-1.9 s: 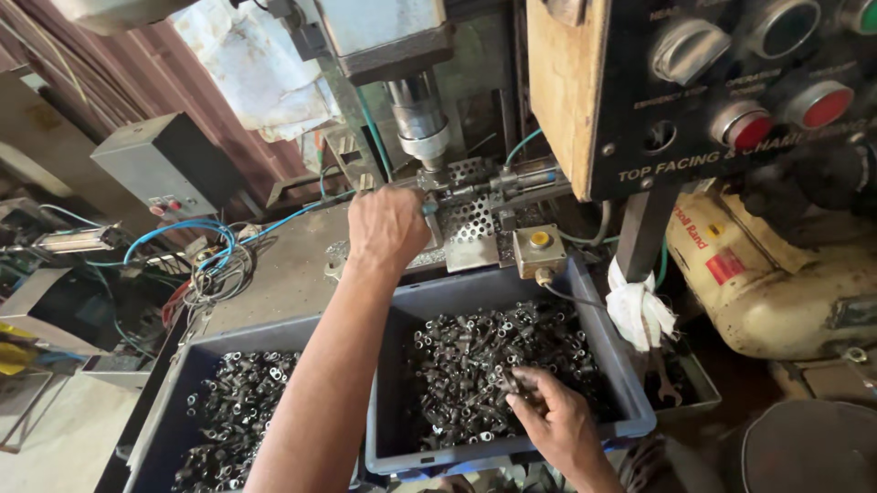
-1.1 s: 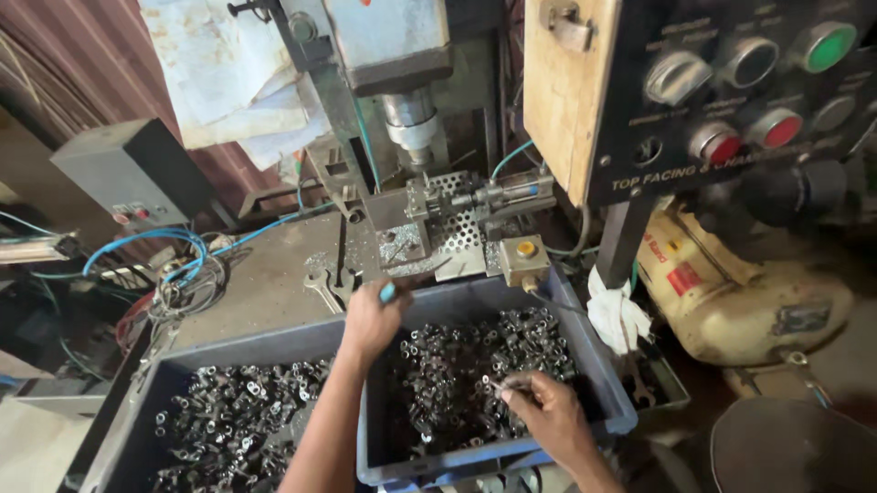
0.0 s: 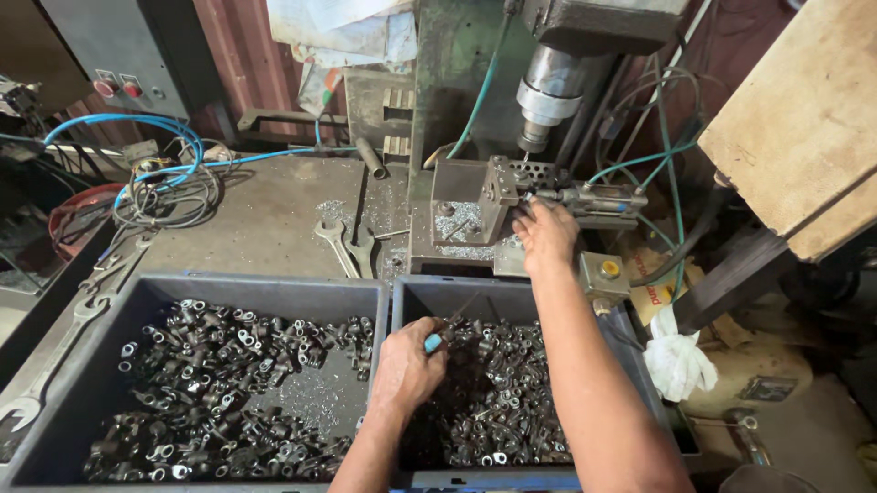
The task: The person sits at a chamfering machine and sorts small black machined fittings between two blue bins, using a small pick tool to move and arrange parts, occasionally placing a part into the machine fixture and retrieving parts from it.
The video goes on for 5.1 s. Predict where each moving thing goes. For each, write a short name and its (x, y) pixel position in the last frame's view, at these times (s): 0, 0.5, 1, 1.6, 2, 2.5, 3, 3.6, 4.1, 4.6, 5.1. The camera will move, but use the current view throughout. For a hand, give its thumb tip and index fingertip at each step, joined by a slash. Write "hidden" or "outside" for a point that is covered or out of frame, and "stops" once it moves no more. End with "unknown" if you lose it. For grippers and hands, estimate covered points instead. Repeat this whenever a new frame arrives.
pick tool with blue handle: (445, 327) (442, 331) (436, 323) (307, 310) (220, 318) (201, 324) (190, 331) (172, 338) (170, 342) (353, 366) (536, 359)
left hand: (439, 342)/(439, 325) (436, 345)/(437, 324) (434, 334)/(432, 315) (304, 326)/(305, 297) (236, 361)/(230, 363) (227, 355)/(221, 362) (219, 362)/(212, 362) (193, 352)/(187, 361) (192, 357)/(187, 359) (357, 359)/(359, 349) (534, 391)/(531, 351)
right hand: (532, 199)/(533, 196) (576, 278)/(589, 252) (575, 307)/(608, 268) (524, 403)/(534, 364) (529, 405)/(536, 372) (531, 406)/(537, 373) (532, 409)/(538, 374) (530, 411)/(539, 378) (533, 413)/(540, 380) (532, 408)/(537, 383) (549, 399)/(545, 388)

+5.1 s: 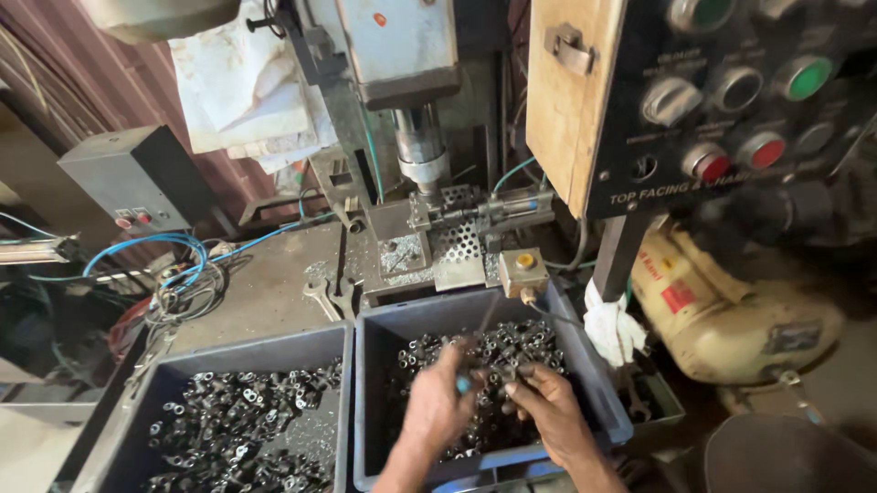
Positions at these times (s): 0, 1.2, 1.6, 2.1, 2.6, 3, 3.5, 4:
pick tool with blue handle: (473, 353) (402, 360) (407, 353) (404, 353) (403, 351) (404, 348) (405, 344) (256, 387)
small black fitting: (511, 379) (489, 370) (460, 256) (454, 222) (434, 217) stops
left hand: (476, 382)/(468, 348) (399, 365)/(402, 357) (400, 367)/(400, 356) (401, 362)/(400, 350) (400, 360)/(400, 350) (400, 361)/(397, 352) (402, 357)/(398, 345) (267, 365)/(257, 350)
right hand: (510, 390)/(507, 380) (506, 372)/(498, 367) (472, 249)/(474, 248) (463, 219)/(467, 215) (509, 274)/(518, 243) (517, 281)/(535, 250) (494, 392)/(537, 338) (493, 397)/(540, 345)

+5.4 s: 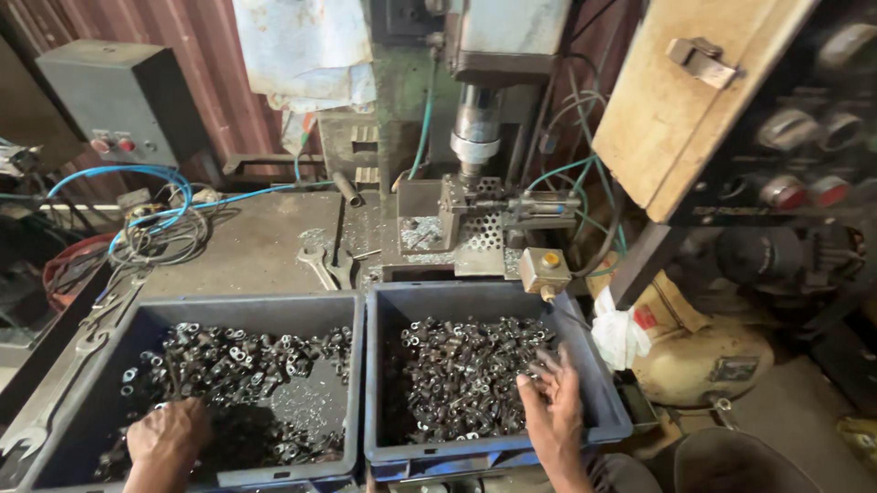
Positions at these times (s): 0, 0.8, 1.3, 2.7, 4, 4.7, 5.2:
pick tool with blue handle: (175, 393) (425, 350) (444, 310) (458, 215) (419, 333) stops
small black fitting: hidden (509, 382) (509, 371) (500, 377) (489, 314) (477, 211) (472, 200)
left hand: (196, 415)/(194, 424) (451, 375)/(441, 368) (450, 316)/(444, 292) (446, 225)/(439, 221) (409, 342)/(409, 326) (415, 342)/(416, 324) (412, 341)/(415, 322)
right hand: (519, 380)/(557, 342) (494, 397)/(501, 363) (494, 394)/(493, 371) (489, 392)/(490, 383) (502, 324)/(496, 315) (489, 211)/(494, 211) (480, 230)/(483, 211)

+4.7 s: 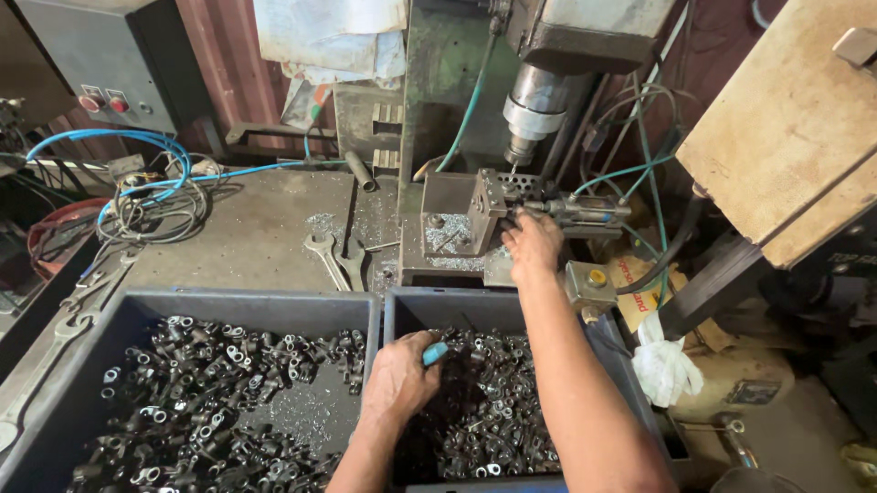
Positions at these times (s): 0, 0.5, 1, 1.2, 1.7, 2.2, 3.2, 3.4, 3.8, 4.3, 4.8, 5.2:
pick tool with blue handle: (443, 348) (441, 344) (441, 342) (442, 340) (440, 336) (276, 335) (137, 378) (140, 382) (221, 336) (519, 366) (488, 276) (498, 215)
small black fitting: hidden hidden hidden hidden hidden hidden hidden hidden hidden (544, 420) (527, 400) (515, 413)
left hand: (434, 355)/(436, 335) (432, 355)/(435, 332) (431, 353)/(436, 332) (430, 354)/(433, 333) (433, 348)/(431, 331) (262, 355)/(258, 318) (153, 407)/(154, 414) (154, 410)/(154, 410) (245, 375)/(241, 360) (540, 411)/(529, 397) (480, 288)/(484, 267) (476, 221)/(475, 216)
right hand: (520, 211)/(524, 211) (510, 232)/(514, 211) (578, 290)/(597, 259) (582, 275)/(612, 233) (511, 439)/(516, 400) (514, 424)/(530, 390) (562, 412)/(595, 376) (543, 418)/(550, 394) (531, 418)/(542, 391) (521, 426)/(516, 405) (521, 418)/(529, 398) (509, 424)/(510, 415)

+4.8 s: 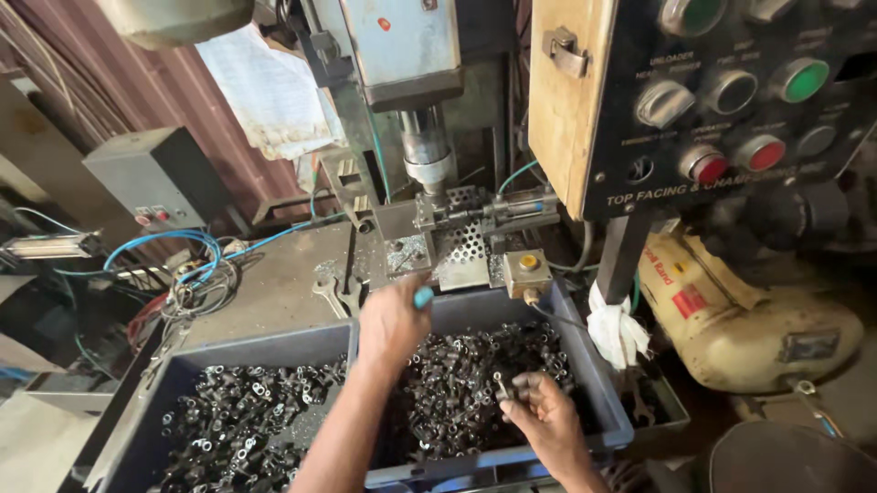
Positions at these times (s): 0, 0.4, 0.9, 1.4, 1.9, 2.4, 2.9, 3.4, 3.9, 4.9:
pick tool with blue handle: (430, 283) (433, 230) (444, 232) (402, 347) (410, 340) (410, 339) (411, 340) (410, 338) (411, 338) (408, 330)
small black fitting: (503, 388) (496, 400) (495, 403) (496, 398) (469, 291) (466, 225) (465, 220) (463, 213) (439, 216) (439, 216)
left hand: (424, 296)/(426, 277) (413, 240)/(414, 235) (429, 234)/(425, 235) (404, 355)/(401, 342) (413, 351)/(406, 336) (411, 351)/(407, 334) stops
right hand: (507, 406)/(513, 387) (497, 414)/(498, 406) (496, 416)/(495, 405) (505, 410)/(502, 401) (494, 287)/(490, 282) (486, 222)/(496, 220) (487, 215)/(492, 213) (480, 209)/(484, 208) (541, 264)/(552, 255) (483, 409)/(488, 392)

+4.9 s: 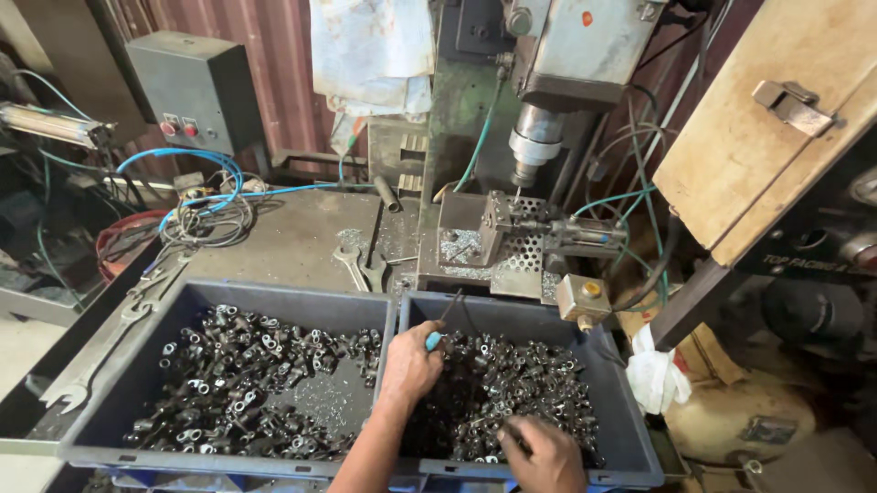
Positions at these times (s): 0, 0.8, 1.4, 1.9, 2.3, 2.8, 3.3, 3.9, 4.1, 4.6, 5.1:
pick tool with blue handle: (440, 326) (230, 364) (233, 370) (299, 347) (481, 376) (502, 392) (492, 380) (490, 242) (504, 238) (418, 322) (447, 349)
small black fitting: hidden hidden hidden (351, 371) (526, 394) (529, 406) (608, 390) (568, 398) (559, 404) (574, 408) (529, 285)
left hand: (438, 342)/(440, 324) (232, 396)/(228, 401) (246, 406)/(244, 401) (345, 378)/(336, 368) (523, 409)/(513, 402) (516, 434)/(519, 408) (499, 419)/(488, 366) (477, 251)/(484, 237) (493, 242)/(477, 242) (423, 331)/(418, 319) (436, 357)/(438, 339)
right hand: (504, 424)/(511, 408) (505, 428)/(517, 408) (519, 419)/(530, 392) (508, 423)/(515, 405) (535, 407)/(527, 393) (528, 411)/(534, 398) (601, 402)/(607, 386) (572, 414)/(571, 401) (568, 420)/(564, 407) (574, 417)/(571, 404) (539, 285)/(536, 282)

